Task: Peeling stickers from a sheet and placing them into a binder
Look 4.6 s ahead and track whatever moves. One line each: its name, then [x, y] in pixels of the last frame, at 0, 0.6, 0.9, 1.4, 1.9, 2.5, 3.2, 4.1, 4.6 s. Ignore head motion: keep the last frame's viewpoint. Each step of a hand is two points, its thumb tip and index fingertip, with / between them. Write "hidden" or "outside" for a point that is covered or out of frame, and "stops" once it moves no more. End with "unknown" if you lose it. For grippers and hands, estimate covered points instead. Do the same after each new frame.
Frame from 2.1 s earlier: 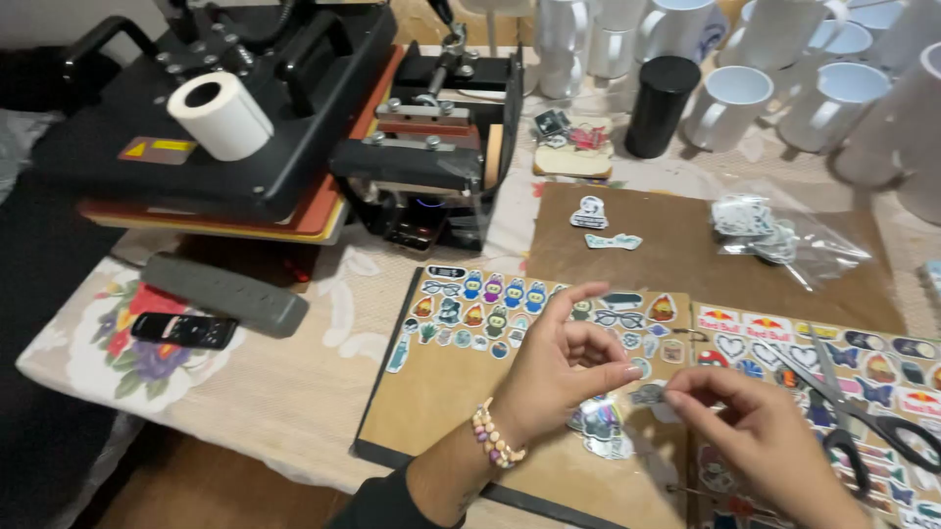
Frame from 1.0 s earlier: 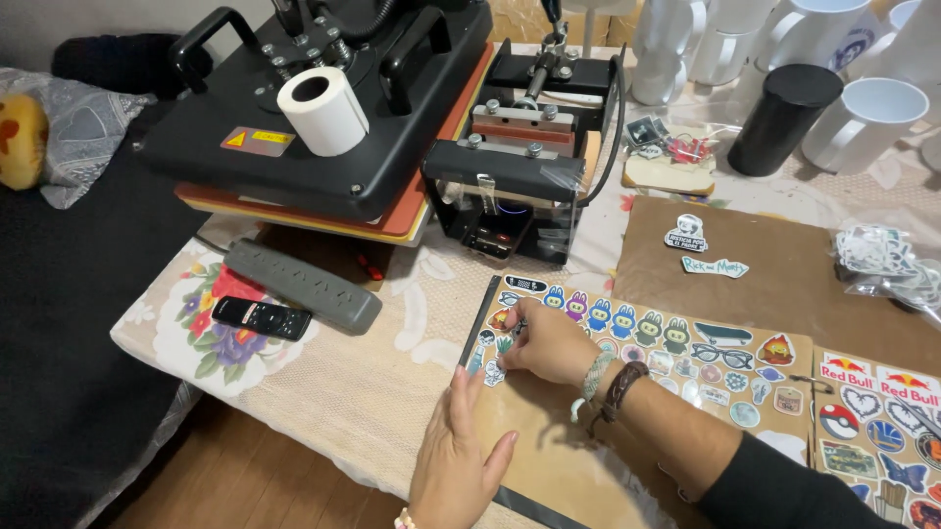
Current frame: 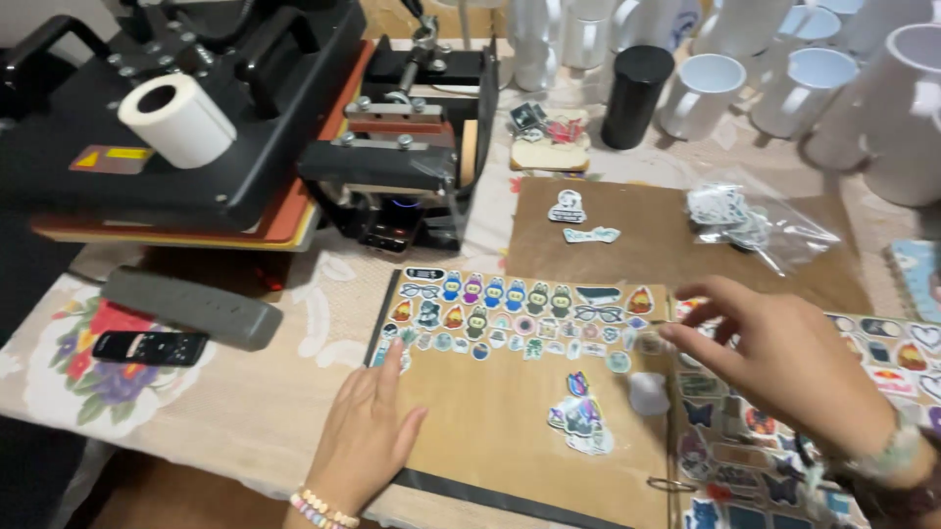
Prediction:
black-handled scissors: [775, 366] [807, 392] [798, 389] [841, 377] [687, 484] [698, 477] [703, 452] [772, 395] [793, 408]
left hand: [423, 411]/[397, 339] [600, 439]/[608, 405] [604, 454]/[613, 431] [599, 450]/[605, 443] [666, 439]/[670, 427] [670, 443]/[669, 414] [674, 428]/[670, 402] [555, 393]/[538, 355] [538, 431]/[528, 391]
right hand: [667, 335]/[679, 309] [827, 421]/[820, 369] [813, 440]/[812, 370] [834, 433]/[848, 350] [684, 521]/[661, 516] [694, 522]/[678, 521] [700, 493]/[705, 460] [784, 452]/[792, 372] [604, 449]/[573, 430]

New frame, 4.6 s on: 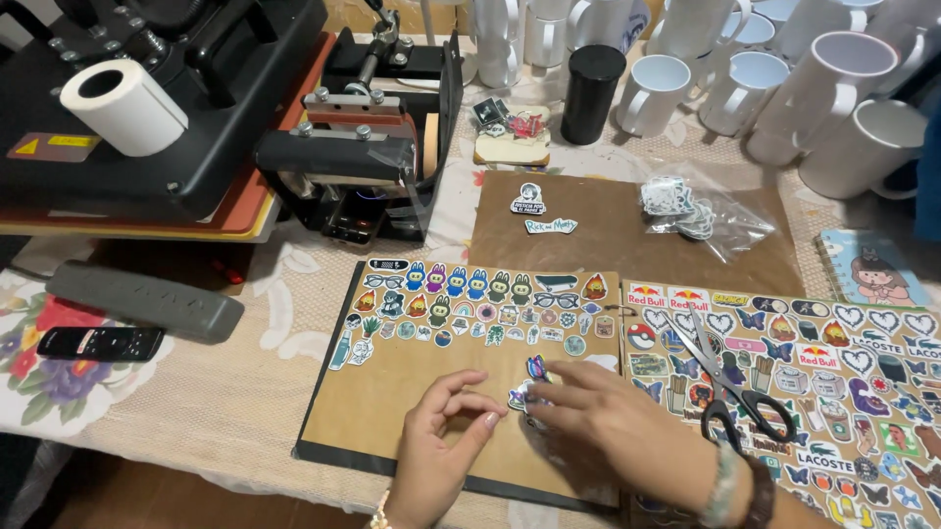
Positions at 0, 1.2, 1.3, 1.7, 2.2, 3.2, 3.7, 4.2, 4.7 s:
dark teal character sticker: hidden [575, 450] [572, 441] [576, 434] [576, 432] [554, 424] [520, 394] [410, 353] [372, 354]
left hand: [495, 416]/[486, 377] [558, 496]/[555, 460] [565, 491]/[563, 459] [555, 519]/[567, 478] [543, 505]/[551, 477] [542, 451]/[536, 462] [506, 400]/[457, 338] [393, 412]/[311, 390] [404, 406]/[339, 358]
right hand: [557, 430]/[529, 414] [570, 430]/[581, 476] [575, 423]/[578, 464] [577, 424]/[555, 451] [578, 431]/[555, 447] [564, 415]/[546, 435] [542, 407]/[542, 400] [431, 346]/[439, 359] [395, 345]/[419, 361]

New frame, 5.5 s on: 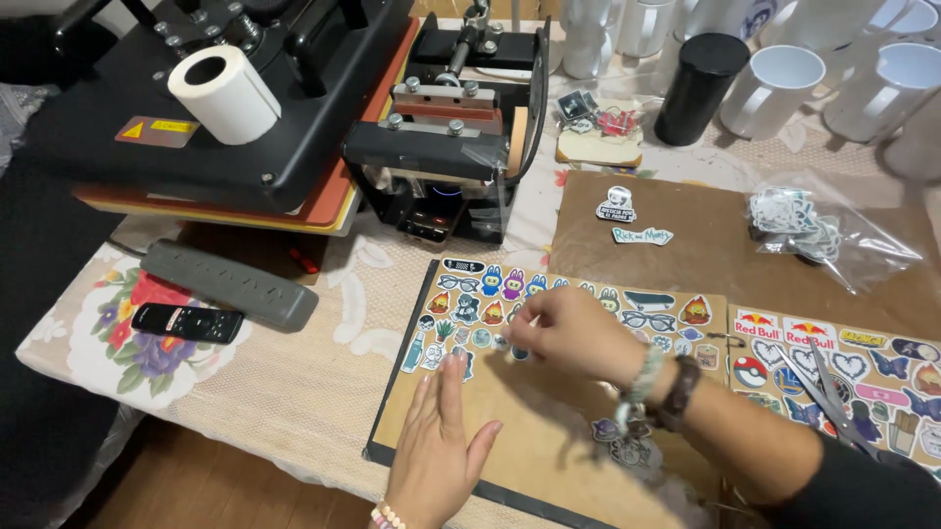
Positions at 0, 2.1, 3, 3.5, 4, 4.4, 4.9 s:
black-handled scissors: [838, 416] [727, 503] [729, 502] [760, 482] [762, 485] [878, 412] [886, 411]
white line-drawing sticker: hidden hidden hidden hidden hidden [671, 463] [637, 454]
left hand: [499, 426]/[453, 361] [755, 491]/[759, 475] [722, 475]/[739, 465] [767, 483]/[770, 461] [746, 443]/[759, 413] [615, 423]/[601, 374] [573, 443]/[562, 400]
right hand: [507, 329]/[521, 347] outside outside outside/[801, 483] [821, 524]/[800, 465] [886, 471]/[913, 395] [636, 469]/[642, 451]

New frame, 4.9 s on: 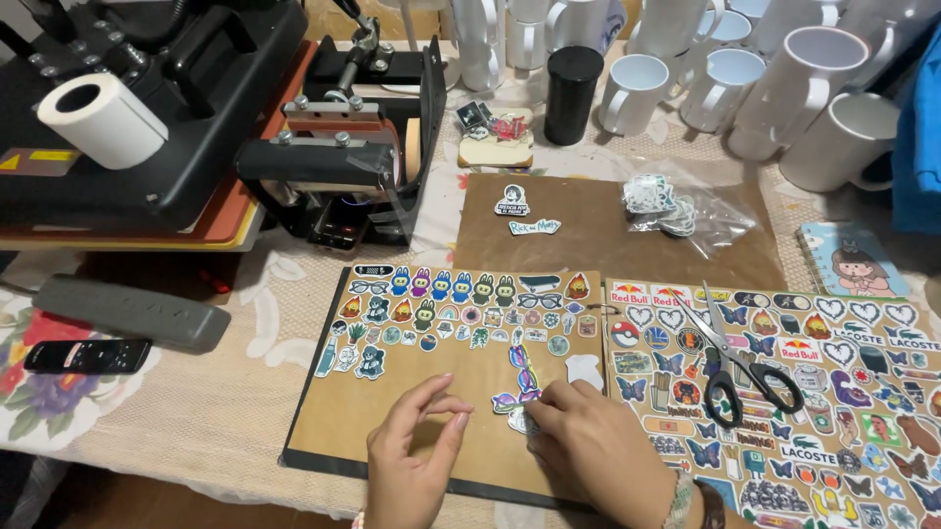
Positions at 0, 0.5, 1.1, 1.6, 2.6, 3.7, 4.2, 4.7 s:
white line-drawing sticker: [522, 420] [537, 414] [554, 439] [574, 476] [573, 480] [421, 371] [393, 363] [390, 362]
left hand: [461, 417]/[448, 379] [469, 420]/[457, 381] [514, 475]/[517, 462] [549, 488]/[556, 471] [553, 475]/[475, 390] [402, 425]/[350, 373] [408, 415]/[354, 357] [430, 426]/[376, 361]
right hand: [535, 439]/[540, 422] [549, 440]/[559, 435] [578, 452]/[577, 378] [584, 472]/[583, 389] [573, 470]/[555, 430] [434, 366]/[443, 378] [404, 356]/[419, 366] [407, 356]/[416, 371]

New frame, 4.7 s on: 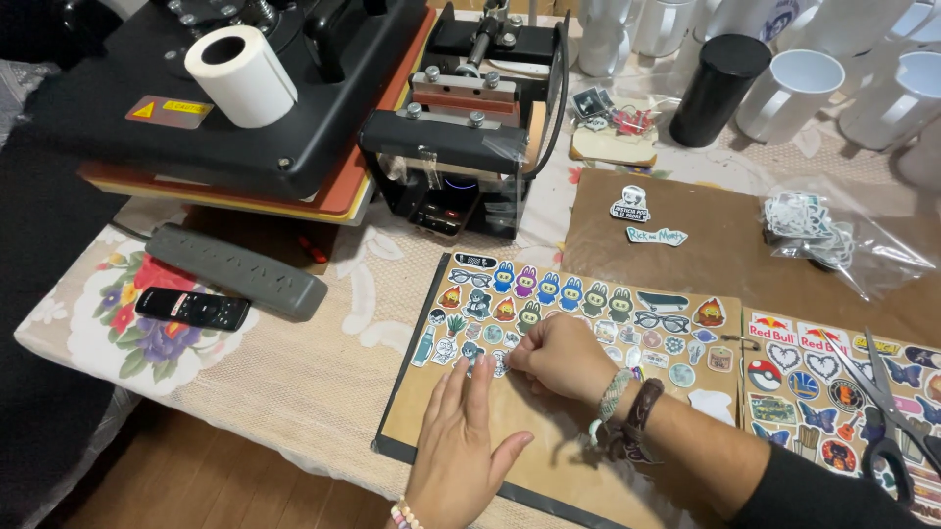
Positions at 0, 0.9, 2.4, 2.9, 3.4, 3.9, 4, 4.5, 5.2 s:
black-handled scissors: [888, 410] [893, 421] [768, 525] [743, 492] [760, 478] [793, 472] [796, 475] [761, 525] [757, 512]
left hand: [531, 436]/[487, 361] [539, 399]/[549, 366] [733, 496]/[740, 481] [708, 491]/[719, 475] [686, 490]/[667, 422] [732, 492]/[735, 478] [733, 482]/[737, 475] [737, 469]/[743, 459] [730, 471]/[732, 458]
right hand: [508, 357]/[520, 376] [911, 468]/[929, 409] outside/[749, 506] [703, 489]/[725, 482] [712, 479]/[735, 472] [733, 485]/[757, 469] [734, 494]/[758, 473] outside outside

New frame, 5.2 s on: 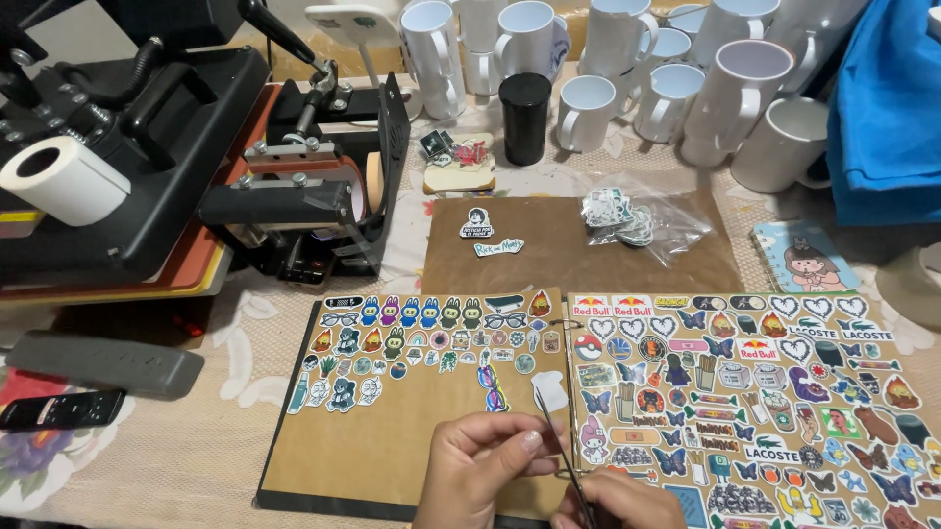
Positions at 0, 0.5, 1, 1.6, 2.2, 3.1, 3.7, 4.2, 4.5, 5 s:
black-handled scissors: [570, 470] [580, 467] [577, 457] [669, 366] stops
purple sunglasses sticker: [491, 388] [491, 388] [491, 388] [491, 388] [485, 389] [530, 455] [532, 467] [530, 467] [531, 472] [525, 488]
left hand: [536, 440]/[544, 428] [535, 446]/[539, 427] [536, 418]/[540, 396] [420, 417]/[405, 384] [389, 441]/[378, 407] [462, 493]/[457, 480] [518, 513]/[507, 501] [508, 519]/[527, 473] [528, 503]/[535, 478] [494, 495]/[465, 511]
right hand: [549, 513]/[561, 519] [585, 492]/[576, 496] [620, 482]/[590, 448] [675, 404]/[688, 361] [491, 411]/[492, 395] [561, 455]/[539, 452] [569, 473]/[515, 466] [567, 472]/[522, 469] [562, 468]/[530, 477] [557, 489]/[494, 465]

